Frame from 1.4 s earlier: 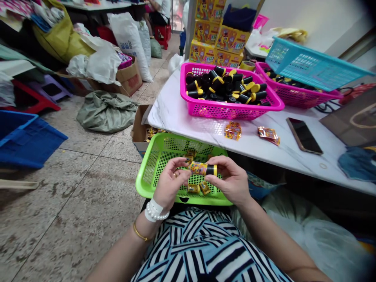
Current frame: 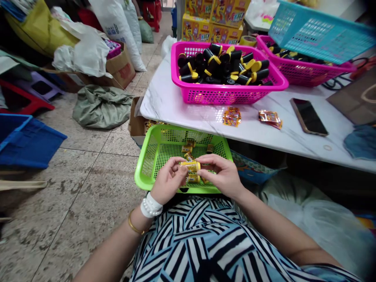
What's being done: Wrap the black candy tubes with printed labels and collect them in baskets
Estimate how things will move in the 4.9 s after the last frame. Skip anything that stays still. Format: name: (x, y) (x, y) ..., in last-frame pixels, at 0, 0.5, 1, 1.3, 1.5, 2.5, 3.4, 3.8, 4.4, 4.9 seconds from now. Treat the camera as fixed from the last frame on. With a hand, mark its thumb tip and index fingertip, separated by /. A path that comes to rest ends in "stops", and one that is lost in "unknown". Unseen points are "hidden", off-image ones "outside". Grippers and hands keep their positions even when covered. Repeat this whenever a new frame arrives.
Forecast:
black candy tube with yellow cap: (192, 167) (192, 173) (193, 175) (196, 169) (196, 172) (204, 158) stops
yellow printed sleeve label: (190, 167) (191, 173) (192, 174) (195, 168) (195, 172) (204, 158) stops
yellow printed sleeve label: hidden hidden hidden hidden hidden (230, 114) (199, 158) (196, 161) (193, 163) (180, 162)
left hand: (191, 170)/(189, 163) (191, 168)/(191, 172) (193, 161)/(192, 170) (193, 163)/(193, 171) (196, 162)/(198, 169) (202, 165)/(200, 165) (190, 151)/(189, 152) (190, 161)/(193, 163) (190, 166)/(190, 165) (176, 162)/(179, 165)
right hand: (198, 174)/(198, 164) (195, 176)/(192, 167) (196, 175)/(196, 169) (201, 169)/(199, 164) (201, 174)/(202, 169) (229, 119)/(228, 121) (203, 152)/(206, 165) (202, 160)/(204, 170) (198, 164)/(199, 174) (191, 138)/(198, 148)

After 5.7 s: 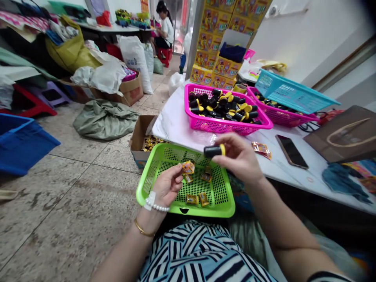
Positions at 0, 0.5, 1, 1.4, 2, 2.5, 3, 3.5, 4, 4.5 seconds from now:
yellow printed sleeve label: (188, 168) (193, 170) (193, 174) (193, 180) (196, 184) (195, 185) (195, 185) (203, 196) (200, 192) (202, 196)
black candy tube with yellow cap: (214, 151) (206, 167) (201, 175) (196, 181) (198, 185) (196, 185) (197, 186) (204, 196) (201, 192) (204, 196)
left hand: (183, 166)/(182, 168) (191, 168)/(190, 170) (192, 174)/(188, 169) (203, 187)/(201, 180) (204, 191)/(203, 182) (197, 185)/(195, 184) (200, 189)/(197, 182) (205, 204)/(210, 192) (203, 190)/(201, 191) (203, 186)/(202, 194)
right hand: (213, 155)/(216, 139) (206, 173)/(206, 164) (198, 184)/(200, 170) (200, 189)/(199, 172) (204, 190)/(204, 182) (204, 192)/(201, 184) (206, 193)/(204, 182) (210, 203)/(210, 194) (211, 204)/(207, 187) (208, 195)/(204, 191)

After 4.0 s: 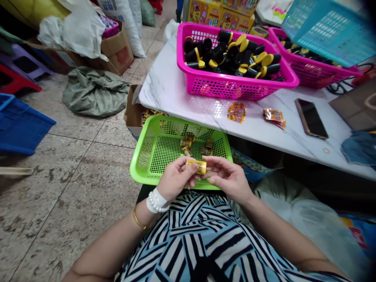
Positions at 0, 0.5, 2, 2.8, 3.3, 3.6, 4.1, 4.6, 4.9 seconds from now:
yellow printed sleeve label: (196, 167) (198, 171) (213, 171) hidden hidden hidden hidden hidden hidden
black candy tube with yellow cap: (197, 167) (200, 171) (214, 172) hidden hidden hidden hidden hidden hidden
yellow printed sleeve label: hidden hidden hidden (238, 104) (232, 106) (238, 96) (215, 114) (214, 125) (210, 122)
left hand: (200, 166)/(198, 166) (199, 161)/(199, 169) (215, 155)/(209, 163) (206, 129)/(201, 132) (229, 100)/(219, 109) (233, 93)/(223, 108) (219, 107)/(209, 115) (206, 110)/(202, 115) (201, 120)/(204, 123)
right hand: (208, 180)/(204, 161) (206, 170)/(200, 166) (219, 170)/(217, 163) (239, 108)/(235, 111) (236, 105)/(234, 103) (244, 99)/(238, 97) (222, 124)/(222, 109) (220, 118)/(214, 132) (216, 119)/(210, 133)

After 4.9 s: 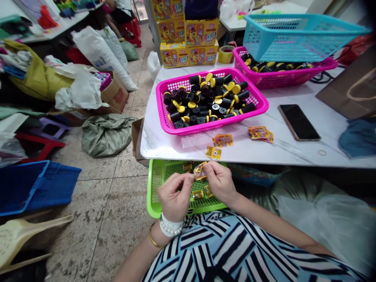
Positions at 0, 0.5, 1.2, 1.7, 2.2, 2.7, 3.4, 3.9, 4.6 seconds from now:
yellow printed sleeve label: (200, 171) (187, 168) (178, 174) (189, 169) (192, 171) (198, 184) (190, 180) stops
black candy tube with yellow cap: hidden hidden (222, 69) (220, 78) (211, 181) (208, 182) (203, 179) (200, 177) (197, 181)
left hand: (191, 177)/(195, 176) (185, 174)/(187, 174) (172, 175)/(173, 177) (177, 169)/(176, 173) (186, 168)/(184, 170) (193, 179)/(191, 184) (188, 181)/(187, 183) (189, 180)/(188, 182) (184, 178)/(186, 180)
right hand: (205, 165)/(204, 175) (194, 172)/(195, 179) (216, 73)/(216, 73) (214, 81)/(215, 80) (211, 182)/(209, 174) (200, 182)/(204, 186) (205, 182)/(204, 169) (202, 180)/(201, 171) (198, 189)/(197, 179)

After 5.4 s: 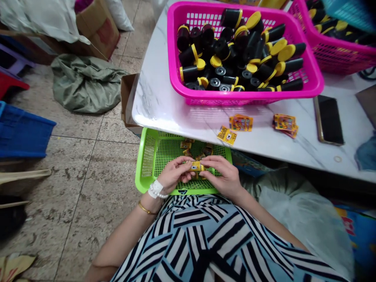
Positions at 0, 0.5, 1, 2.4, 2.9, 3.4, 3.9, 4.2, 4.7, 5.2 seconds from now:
yellow printed sleeve label: (227, 136) (227, 136) (227, 136) (227, 136) (227, 136) (227, 136) (222, 140) (209, 156) (192, 162) (198, 173)
left hand: (195, 163)/(195, 162) (197, 168)/(196, 161) (198, 170)/(199, 161) (195, 158)/(192, 168) (199, 163)/(196, 170) (198, 162)/(198, 173) (201, 162)/(196, 157) (207, 153)/(204, 152) (195, 157)/(192, 159) (200, 163)/(196, 162)
right hand: (203, 173)/(201, 164) (200, 173)/(200, 163) (203, 172)/(202, 163) (201, 171)/(199, 163) (202, 173)/(201, 169) (205, 170)/(204, 169) (230, 147)/(227, 140) (215, 163)/(210, 162) (206, 160)/(202, 162) (197, 169)/(196, 163)

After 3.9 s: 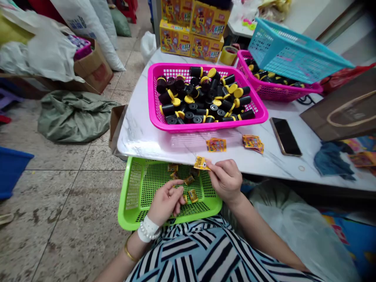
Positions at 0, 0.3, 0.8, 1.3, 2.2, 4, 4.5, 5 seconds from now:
yellow printed sleeve label: (202, 163) (192, 179) (177, 188) (184, 198) (188, 188) (167, 187) (164, 184) (160, 180)
black candy tube with yellow cap: hidden hidden hidden hidden hidden hidden (201, 84) (192, 104)
left hand: (185, 186)/(182, 181) (188, 177)/(188, 176) (179, 182)/(177, 184) (185, 188)/(181, 187) (175, 189)/(176, 191) unknown
right hand: (210, 169)/(206, 163) (198, 186)/(193, 185) (189, 184)/(187, 186) (182, 194)/(182, 188) (190, 187)/(189, 197) (170, 188)/(176, 195) (196, 96)/(193, 93) (189, 118)/(188, 103)

